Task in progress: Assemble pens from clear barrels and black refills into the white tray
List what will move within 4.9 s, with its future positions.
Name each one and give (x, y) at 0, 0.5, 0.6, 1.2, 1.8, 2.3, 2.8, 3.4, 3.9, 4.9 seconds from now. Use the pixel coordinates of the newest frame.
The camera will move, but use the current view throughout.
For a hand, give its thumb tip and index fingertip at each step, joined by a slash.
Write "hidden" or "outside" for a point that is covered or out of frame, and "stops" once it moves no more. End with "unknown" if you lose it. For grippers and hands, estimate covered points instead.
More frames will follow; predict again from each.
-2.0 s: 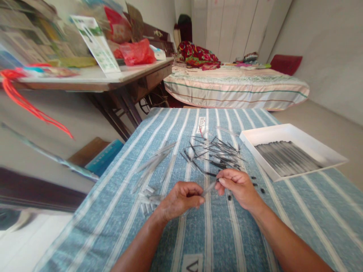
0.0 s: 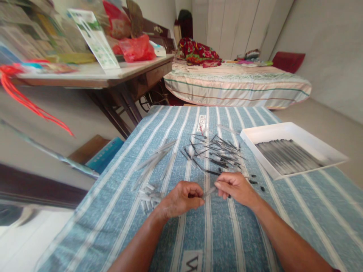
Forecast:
clear pen barrel with refill: (208, 192) (208, 192) (208, 192) (208, 192) (208, 192) (208, 192) (205, 185) (189, 181) (189, 179) (167, 168)
left hand: (207, 203)/(202, 204) (206, 203)/(202, 203) (207, 204)/(202, 203) (207, 203)/(202, 203) (207, 204)/(202, 203) (205, 201)/(203, 202) (205, 192)/(201, 195) (192, 175)/(189, 179) (192, 175)/(189, 179) (169, 167)/(168, 172)
right hand: (216, 183)/(220, 191) (216, 182)/(219, 191) (215, 185)/(218, 191) (216, 184)/(218, 189) (215, 185)/(219, 190) (214, 186)/(219, 191) (217, 179)/(219, 185) (230, 195)/(229, 194) (230, 194)/(230, 196) (205, 197)/(207, 200)

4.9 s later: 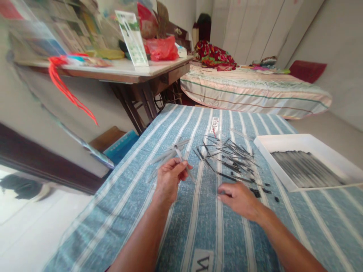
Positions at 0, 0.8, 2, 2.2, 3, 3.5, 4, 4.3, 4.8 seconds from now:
clear pen barrel with refill: (185, 163) (162, 158) (185, 167) (185, 166) (184, 165) (186, 168) stops
clear pen cap: hidden (167, 194) (204, 185) (205, 179) (198, 188) (199, 185) (201, 183) stops
left hand: (187, 162)/(186, 167) (166, 158)/(165, 162) (186, 163)/(184, 166) (187, 163)/(185, 166) (186, 163)/(184, 167) (190, 166)/(188, 168) (192, 167)/(191, 168) stops
right hand: (218, 197)/(219, 200) (168, 198)/(169, 197) (205, 186)/(203, 184) (209, 179)/(207, 178) (199, 191)/(197, 190) (200, 189)/(199, 189) (201, 187)/(200, 188) stops

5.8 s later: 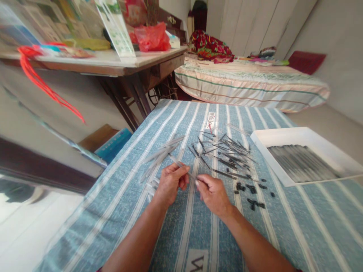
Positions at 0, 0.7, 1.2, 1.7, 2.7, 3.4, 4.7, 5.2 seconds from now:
clear pen barrel with refill: (184, 168) (287, 153) hidden hidden hidden hidden hidden hidden
clear pen barrel: hidden hidden hidden hidden hidden (174, 168) hidden (202, 177)
black pen refill: hidden hidden hidden hidden (219, 173) (219, 174) (217, 173) (212, 175)
left hand: (189, 168)/(187, 172) (191, 164)/(188, 163) (192, 164)/(190, 163) (183, 162)/(181, 160) (174, 165)/(172, 165) (181, 165)/(181, 167) unknown
right hand: (197, 182)/(194, 186) (280, 151)/(275, 152) (327, 163)/(323, 164) (326, 165)/(324, 169) (221, 172)/(218, 176) (223, 174)/(220, 175) (229, 174)/(221, 174) (225, 175)/(219, 175)

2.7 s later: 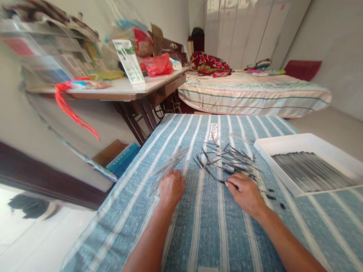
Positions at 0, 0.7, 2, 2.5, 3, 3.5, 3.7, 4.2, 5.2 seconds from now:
clear pen barrel: hidden (182, 179) hidden (210, 187) (205, 177) (196, 175) (195, 176) (195, 176) (214, 191)
black pen refill: (227, 183) (226, 184) (225, 183) (219, 186) hidden hidden hidden hidden hidden
small black end plug: hidden hidden hidden hidden hidden hidden hidden (244, 193) (237, 183)
left hand: (182, 176)/(180, 176) (189, 176)/(189, 178) unknown
right hand: (229, 183)/(226, 186) (230, 184)/(228, 185) (236, 184)/(229, 184) (232, 185)/(227, 185) (250, 177)/(243, 172) (249, 185)/(248, 189) (250, 192)/(249, 196) (248, 194)/(248, 201) (240, 188)/(236, 186)

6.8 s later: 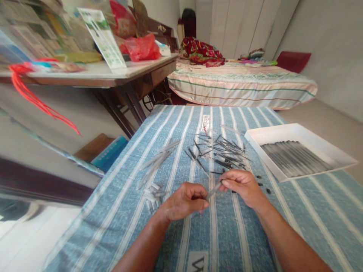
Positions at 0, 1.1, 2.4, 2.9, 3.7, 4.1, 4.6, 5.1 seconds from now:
clear pen barrel: (212, 193) (212, 194) (213, 194) (211, 189) (211, 185) (212, 184) (214, 183) (222, 180)
small black end plug: (221, 181) (223, 185) hidden hidden hidden hidden (225, 177) (235, 171)
left hand: (211, 206)/(208, 207) (210, 207)/(203, 206) (210, 206)/(204, 205) (204, 194)/(204, 196) (204, 188)/(202, 191) (204, 187)/(202, 192) (207, 188)/(205, 192) (197, 182)/(194, 183)
right hand: (223, 183)/(220, 182) (222, 181)/(227, 194) (221, 182)/(228, 193) (219, 178)/(229, 192) (220, 181)/(226, 190) (220, 180)/(229, 194) (217, 189)/(217, 190) (221, 181)/(221, 185)

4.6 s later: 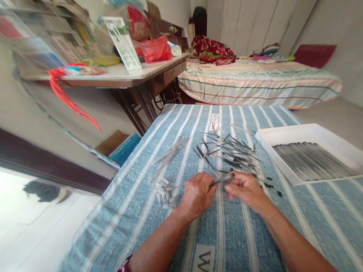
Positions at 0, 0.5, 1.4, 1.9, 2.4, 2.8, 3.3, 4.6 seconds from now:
clear pen barrel: (222, 180) (230, 177) (235, 175) (234, 176) (236, 174) (232, 175) stops
small black end plug: (233, 175) (244, 169) (249, 167) (248, 167) (257, 169) (256, 171) (254, 173) hidden
clear pen cap: hidden hidden hidden hidden (193, 180) (206, 182) (211, 181) (215, 179)
left hand: (215, 185)/(212, 188) (204, 178)/(202, 179) (169, 179)/(161, 182) (173, 180)/(175, 179) (194, 182)/(193, 183) (209, 185)/(205, 186) (214, 184)/(212, 186) (217, 181)/(213, 188)
right hand: (225, 186)/(224, 187) (228, 179)/(228, 183) (234, 174)/(233, 176) (233, 174)/(232, 178) (237, 173)/(235, 172) (235, 176)/(234, 173) (234, 178)/(231, 176) (231, 173)/(230, 174)

